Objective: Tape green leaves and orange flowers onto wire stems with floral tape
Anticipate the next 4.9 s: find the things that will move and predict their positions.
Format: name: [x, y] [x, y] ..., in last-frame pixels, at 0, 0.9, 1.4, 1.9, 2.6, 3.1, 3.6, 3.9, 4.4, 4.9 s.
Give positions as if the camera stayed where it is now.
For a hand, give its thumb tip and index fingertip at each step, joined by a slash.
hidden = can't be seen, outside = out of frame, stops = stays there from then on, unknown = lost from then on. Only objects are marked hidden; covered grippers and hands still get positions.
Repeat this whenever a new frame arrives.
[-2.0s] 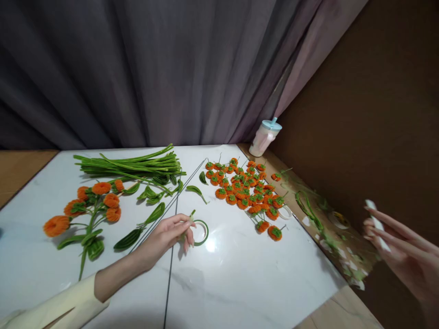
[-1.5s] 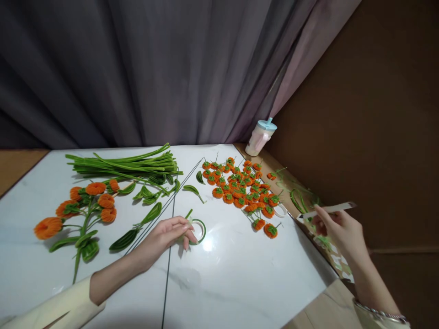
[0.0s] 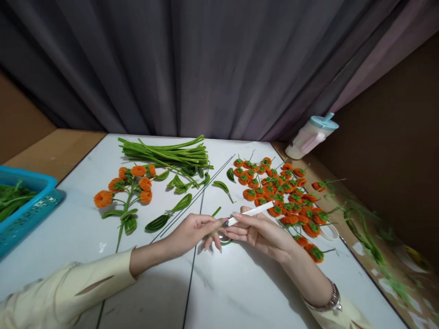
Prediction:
white craft knife: [251, 213] [259, 214] [257, 212] [262, 215] [249, 259] [252, 251] [244, 251] [241, 253] [253, 239] [244, 247]
left hand: [222, 221]/[224, 237] [224, 227]/[226, 236] [224, 228]/[226, 237] [224, 227]/[226, 236] [220, 227]/[220, 239] [219, 226]/[219, 242] stops
right hand: [236, 214]/[239, 218] [237, 214]/[243, 224] [237, 212]/[246, 224] [235, 212]/[242, 230] [234, 239]/[231, 249] [234, 231]/[233, 246] [228, 235]/[221, 240] [228, 232]/[226, 243] [228, 222]/[231, 237] [226, 227]/[224, 236]

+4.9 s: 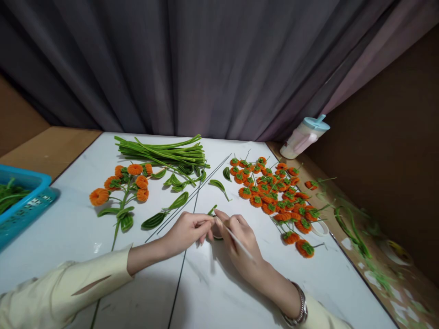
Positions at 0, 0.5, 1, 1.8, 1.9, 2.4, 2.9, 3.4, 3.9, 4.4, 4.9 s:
white craft knife: [239, 242] [250, 230] [258, 219] [251, 210] [249, 209] [256, 204] [258, 216] [258, 220] [256, 218] [253, 216] [254, 221]
left hand: [212, 223]/[212, 239] [214, 222]/[213, 239] [216, 223]/[216, 233] [216, 224]/[216, 231] [216, 224]/[216, 230] [217, 222]/[217, 227] stops
right hand: [222, 223]/[219, 232] [224, 216]/[230, 230] [229, 211]/[243, 227] [227, 207]/[233, 220] [228, 207]/[231, 219] [238, 206]/[236, 214] [237, 209]/[232, 216] [227, 219]/[231, 219] [228, 217]/[233, 225] [229, 212]/[240, 224] [227, 215]/[242, 227]

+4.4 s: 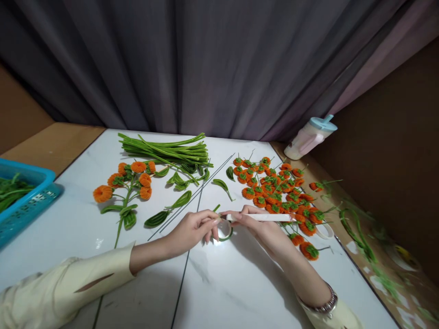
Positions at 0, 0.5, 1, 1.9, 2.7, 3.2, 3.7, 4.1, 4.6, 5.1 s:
white craft knife: [259, 218] [260, 222] [261, 232] [259, 231] [259, 237] [245, 257] [262, 226] [260, 224] [260, 225] [261, 233]
left hand: [220, 221]/[222, 226] [219, 221]/[222, 225] [219, 220]/[221, 226] [218, 222]/[219, 230] [218, 222]/[218, 230] [219, 223]/[216, 232] [219, 222]/[218, 229] stops
right hand: [234, 213]/[245, 225] [232, 216]/[247, 228] [232, 219]/[243, 232] [232, 220]/[245, 233] [231, 223]/[241, 238] [223, 237]/[219, 237] [235, 220]/[248, 232] [234, 219]/[248, 231] [233, 217]/[247, 231] [232, 222]/[244, 236]

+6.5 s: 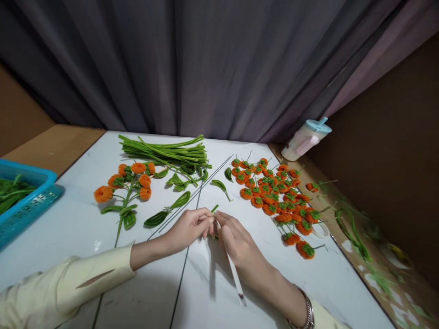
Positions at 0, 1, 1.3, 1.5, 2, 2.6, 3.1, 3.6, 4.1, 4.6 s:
white craft knife: [233, 266] [252, 218] [251, 225] [251, 235] [233, 259] [231, 261] [232, 263] [235, 260] [234, 255] [258, 216]
left hand: [214, 219]/[211, 229] [217, 215]/[218, 222] [216, 214]/[216, 223] [216, 213]/[214, 226] [214, 215]/[212, 227] [213, 213]/[211, 226] [213, 213]/[210, 226] [213, 213]/[210, 226] [214, 217]/[213, 229] [216, 214]/[216, 225]
right hand: [222, 235]/[213, 239] [229, 210]/[239, 224] [226, 212]/[234, 226] [225, 217]/[225, 227] [221, 231]/[213, 235] [219, 230]/[213, 232] [218, 230]/[212, 230] [218, 230]/[215, 232] [223, 223]/[215, 223] [233, 209]/[244, 222]

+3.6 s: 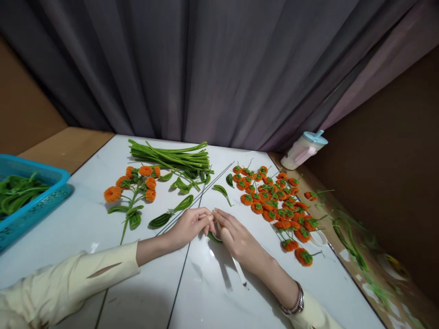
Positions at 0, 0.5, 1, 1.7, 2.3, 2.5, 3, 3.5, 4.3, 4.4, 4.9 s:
white craft knife: [236, 262] [235, 258] [257, 219] [251, 218] [241, 252] [237, 261] [234, 266] [299, 229] outside outside [406, 262]
left hand: [216, 216]/[212, 229] [216, 220]/[214, 232] [219, 217]/[218, 228] [220, 220]/[219, 233] [218, 218]/[216, 233] [217, 218]/[215, 232] [216, 220]/[213, 232] [216, 215]/[219, 221] [221, 219]/[218, 221] [221, 219]/[218, 222] [218, 219]/[218, 218]
right hand: [220, 233]/[216, 235] [224, 226]/[217, 226] [235, 213]/[245, 225] [233, 214]/[242, 226] [224, 232]/[214, 227] [223, 234]/[215, 236] [221, 233]/[216, 235] [263, 212]/[271, 227] [397, 253]/[418, 276] [384, 247]/[401, 266] [399, 262]/[402, 268]

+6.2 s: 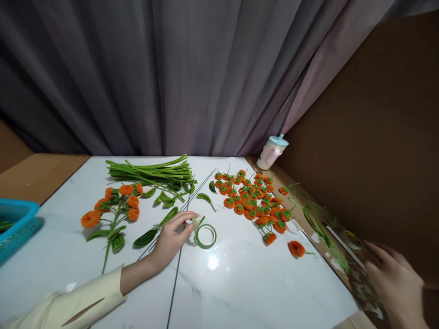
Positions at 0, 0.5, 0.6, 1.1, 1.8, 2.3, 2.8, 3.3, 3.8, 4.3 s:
green floral tape roll: [205, 236] [205, 236] [205, 236] [201, 235] [217, 241] stops
short green stem piece: [201, 220] [201, 220] [201, 220] [201, 220] [201, 220] [201, 220] [196, 221] [206, 222] [208, 221] [210, 219]
left hand: [195, 222]/[198, 220] [189, 218]/[199, 211] [188, 220]/[200, 210] [187, 220]/[201, 209] [193, 225]/[195, 224] [196, 217]/[196, 219] [194, 207]/[191, 214] [197, 219]/[200, 219] [196, 222]/[202, 220] [199, 222]/[202, 222]
right hand: [362, 252]/[359, 250] [322, 219]/[318, 210] [282, 214]/[279, 208] [194, 215]/[197, 220] [202, 229]/[205, 234] [203, 223]/[202, 226] [203, 225]/[204, 230] [202, 222]/[201, 228] [204, 219]/[205, 228] [206, 218]/[207, 226]

